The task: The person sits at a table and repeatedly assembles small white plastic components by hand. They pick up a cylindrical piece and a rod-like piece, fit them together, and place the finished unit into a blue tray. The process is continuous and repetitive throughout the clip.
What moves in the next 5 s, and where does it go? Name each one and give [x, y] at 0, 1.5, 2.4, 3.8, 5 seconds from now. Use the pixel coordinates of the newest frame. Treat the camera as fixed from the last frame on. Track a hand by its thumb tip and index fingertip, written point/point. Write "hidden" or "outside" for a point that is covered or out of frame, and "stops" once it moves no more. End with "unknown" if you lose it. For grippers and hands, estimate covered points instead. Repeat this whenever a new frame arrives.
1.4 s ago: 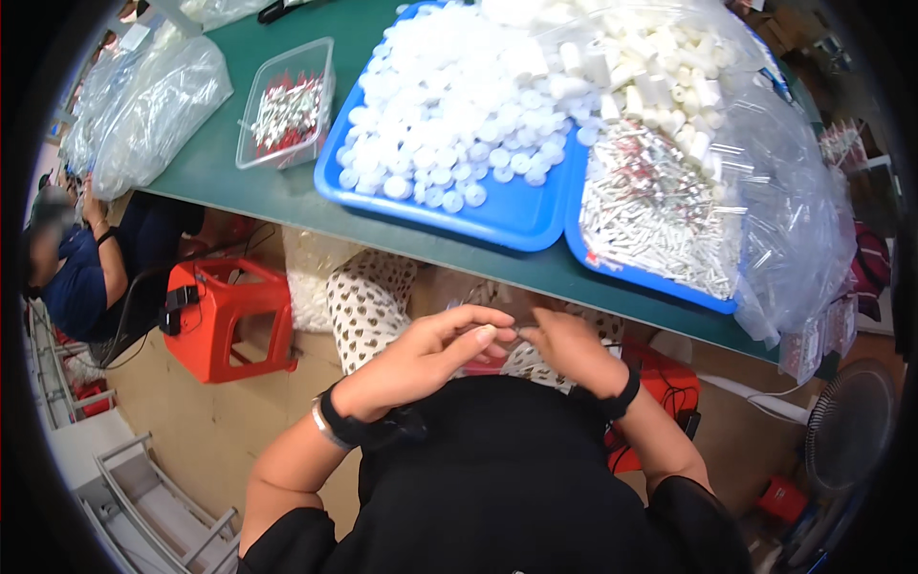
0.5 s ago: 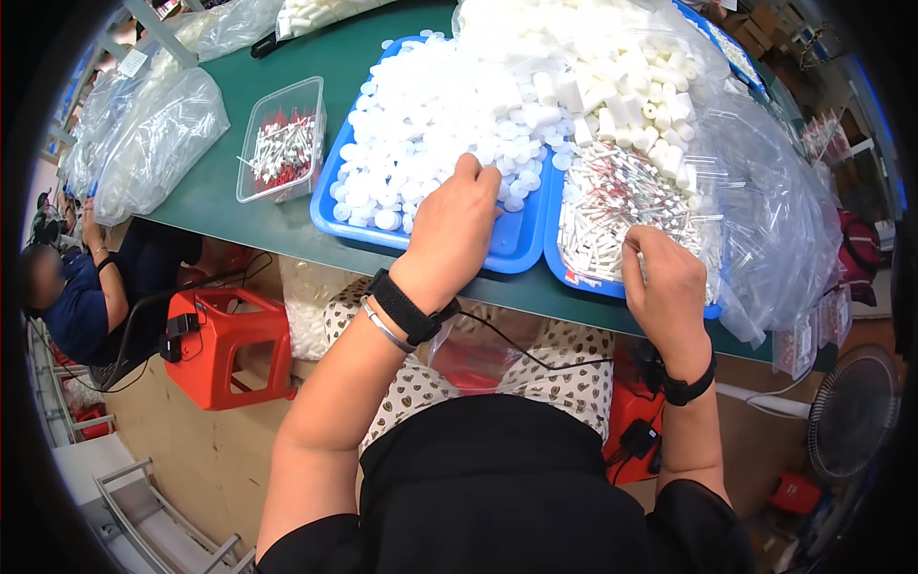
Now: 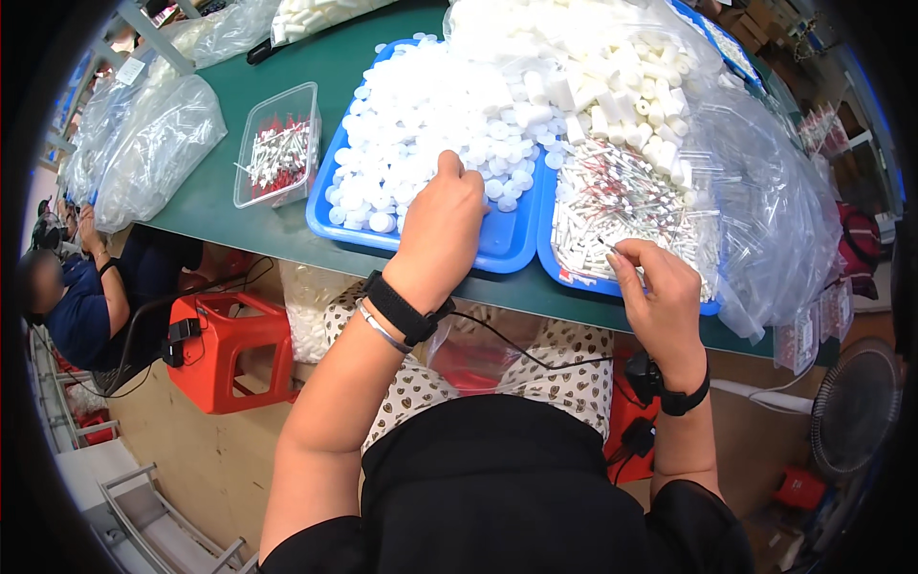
translucent round cap: hidden [525, 315] [524, 309] [538, 303] [523, 291]
thin white rod with red wires: [614, 250] [543, 318] [549, 329] [554, 307] [546, 318]
white plastic cylinder: [680, 175] [680, 175] [680, 175] [680, 175] [671, 207]
left hand: [480, 206]/[471, 200] [514, 312]/[529, 306] [509, 303]/[527, 305] [530, 309]/[542, 279] [508, 289]/[539, 279]
right hand: [618, 260]/[625, 254] [558, 328]/[562, 325] [598, 252]/[607, 251] [571, 304]/[567, 311] [668, 226]/[676, 219]

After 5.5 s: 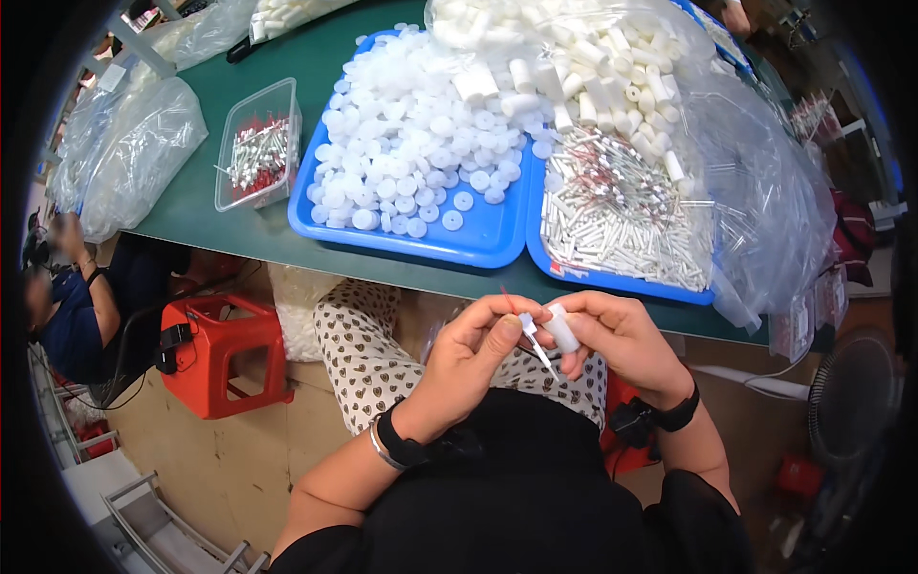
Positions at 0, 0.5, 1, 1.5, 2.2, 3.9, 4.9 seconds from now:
translucent round cap: [525, 320] [534, 324] [503, 324] [485, 321] [505, 344] [487, 334] [488, 332]
white plastic cylinder: [561, 331] [550, 340] [534, 338] [517, 319] [519, 342] [500, 343] [501, 338]
left hand: [513, 316]/[537, 311] [539, 345]/[542, 309] [519, 318]/[540, 314] [511, 316]/[521, 304] [532, 339]/[550, 298] [469, 313]/[515, 305] [477, 330]/[509, 342]
right hand: [567, 320]/[545, 319] [560, 340]/[556, 327] [647, 268]/[657, 243] [546, 338]/[549, 311] [519, 354]/[525, 287] [492, 349]/[495, 335] [497, 344]/[501, 326]

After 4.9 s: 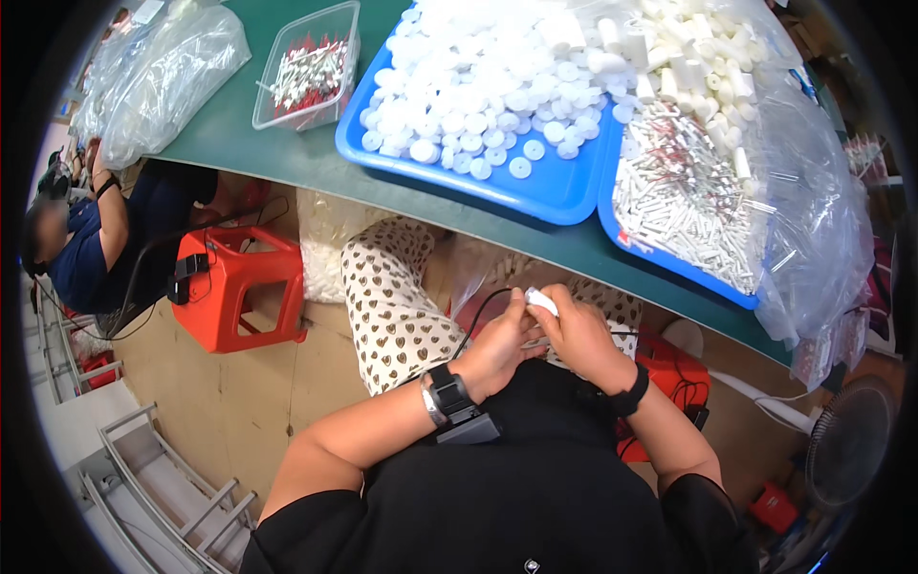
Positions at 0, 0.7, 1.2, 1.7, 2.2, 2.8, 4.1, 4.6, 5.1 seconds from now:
translucent round cap: hidden hidden hidden [583, 249] [574, 270] [574, 269] [583, 277] [575, 272] [568, 266]
thin white rod with red wires: hidden hidden hidden [672, 262] [642, 284] [635, 294] [593, 284] stops
left hand: [519, 290]/[548, 308] [534, 178]/[538, 150] [530, 166]/[529, 141] [565, 228]/[597, 237] [552, 248]/[588, 258] [555, 251]/[587, 256] [573, 280]/[593, 276] [560, 264]/[578, 264] [552, 258]/[570, 254]
right hand: [537, 308]/[543, 290] [749, 220]/[749, 200] [714, 205]/[714, 187] [661, 268]/[667, 252] [613, 291]/[618, 272] [606, 297]/[606, 282] [600, 294]/[604, 293] [623, 280]/[630, 271] [675, 232]/[677, 227]

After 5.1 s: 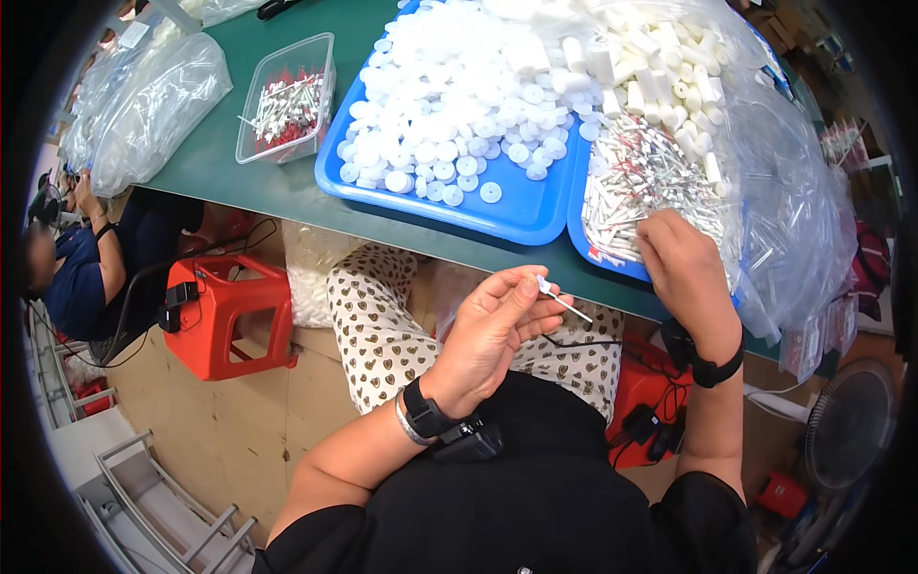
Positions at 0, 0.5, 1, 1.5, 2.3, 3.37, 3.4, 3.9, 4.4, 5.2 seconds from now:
translucent round cap: [542, 284] [530, 258] [560, 278] [556, 287] [531, 283] [555, 300] [554, 302] [541, 303] [538, 315] [532, 334]
thin white rod with red wires: [568, 306] [561, 276] [578, 289] [566, 298] [547, 311] [570, 331] [571, 334] [580, 347] [576, 312] hidden
white plastic cylinder: [711, 168] [711, 168] [711, 168] [711, 168] [709, 160] [561, 329] [562, 330] [559, 322] [550, 302] [553, 335]
small white sleeve: hidden [602, 291] [583, 291] hidden hidden hidden hidden hidden hidden hidden
left hand: [526, 277]/[544, 272] [514, 258]/[533, 242] [550, 282]/[564, 258] [545, 285]/[562, 270] [520, 273]/[541, 262] [542, 293]/[562, 292] [545, 295]/[564, 293] [557, 313]/[565, 296] [531, 275]/[556, 291] [569, 346]/[587, 298]
right hand: [646, 243]/[649, 237] [614, 304]/[620, 295] [594, 297]/[593, 306] [566, 305]/[571, 306] [710, 170]/[715, 167] [574, 322]/[565, 312] [575, 322]/[567, 314] [713, 222]/[708, 208] [668, 275]/[679, 243] [549, 347]/[550, 325]

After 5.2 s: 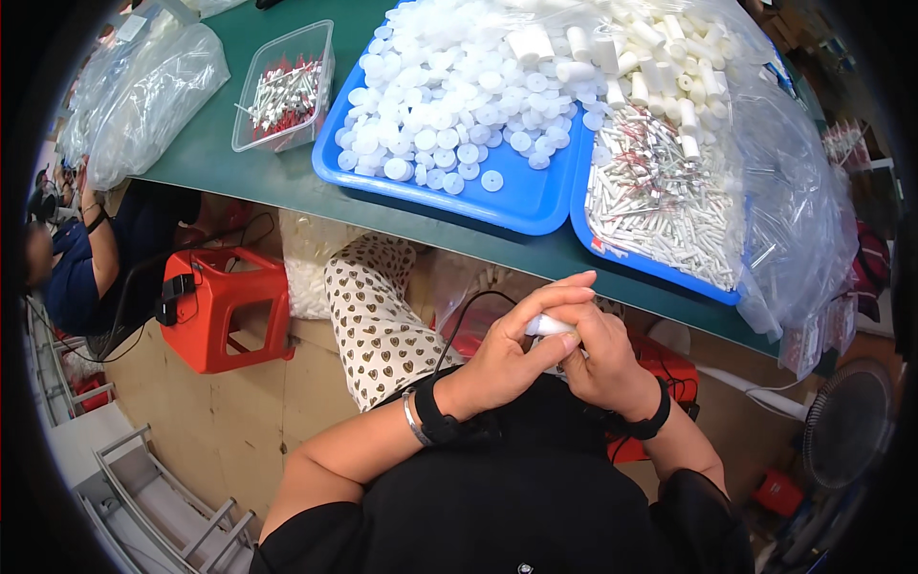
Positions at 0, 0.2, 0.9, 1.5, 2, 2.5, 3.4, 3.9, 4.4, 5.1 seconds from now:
translucent round cap: [532, 326] [527, 318] [513, 298] [513, 295] [505, 309] hidden hidden hidden hidden hidden
white plastic cylinder: [554, 327] [554, 312] [531, 307] [527, 309] [517, 326] [536, 300] hidden hidden hidden hidden
translucent round cap: hidden hidden hidden hidden hidden hidden hidden [569, 242] [556, 267] [559, 270]
thin white rod with red wires: hidden hidden hidden hidden hidden hidden hidden [690, 231] [626, 267] [620, 278]
left hand: [570, 338]/[589, 289] [537, 283]/[569, 261] [512, 271]/[553, 262] [494, 275]/[549, 276] [489, 275]/[540, 279] [480, 304]/[504, 317] [530, 176]/[532, 157] [557, 235]/[578, 226] [530, 248]/[570, 260] [538, 254]/[572, 264]
right hand: [549, 340]/[551, 317] [543, 324]/[549, 296] [524, 323]/[530, 288] [519, 314]/[521, 300] [530, 304]/[502, 337] [526, 310]/[534, 293] [662, 227]/[664, 216] [678, 240]/[674, 226] [616, 273]/[617, 258] [606, 282]/[611, 270]

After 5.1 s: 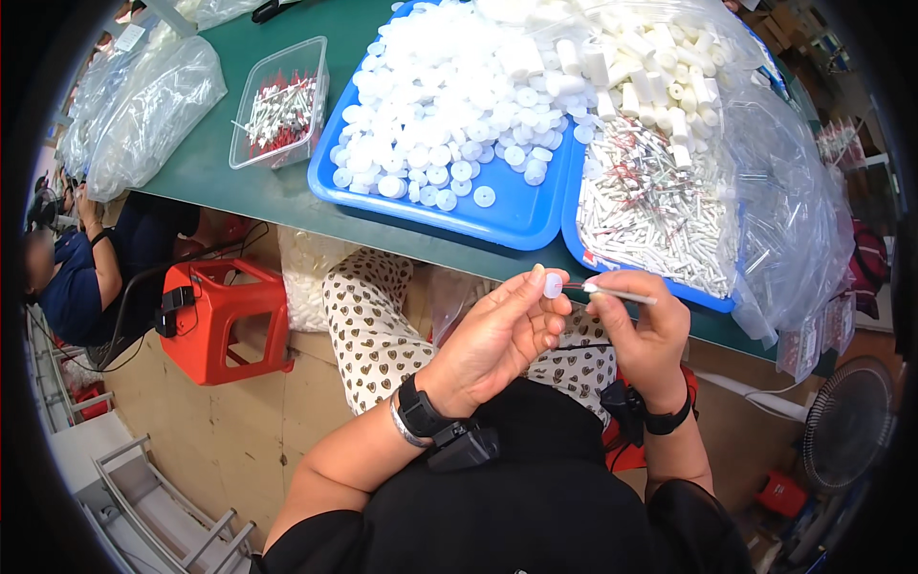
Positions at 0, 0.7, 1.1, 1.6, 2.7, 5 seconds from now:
thin white rod with red wires: [612, 291] [562, 301] [566, 303] [571, 306] [581, 296] [579, 363]
white plastic cylinder: [681, 156] [681, 156] [681, 156] [681, 156] [681, 156] [548, 339]
left hand: [531, 269]/[565, 278] [539, 293]/[561, 286] [535, 287]/[555, 287] [525, 279]/[547, 273] [548, 281]/[564, 261] [566, 337]/[570, 329]
right hand: [599, 295]/[603, 283] [566, 305]/[565, 310] [572, 305]/[575, 299] [627, 241]/[624, 234] [601, 270]/[590, 269] [708, 185]/[701, 159]

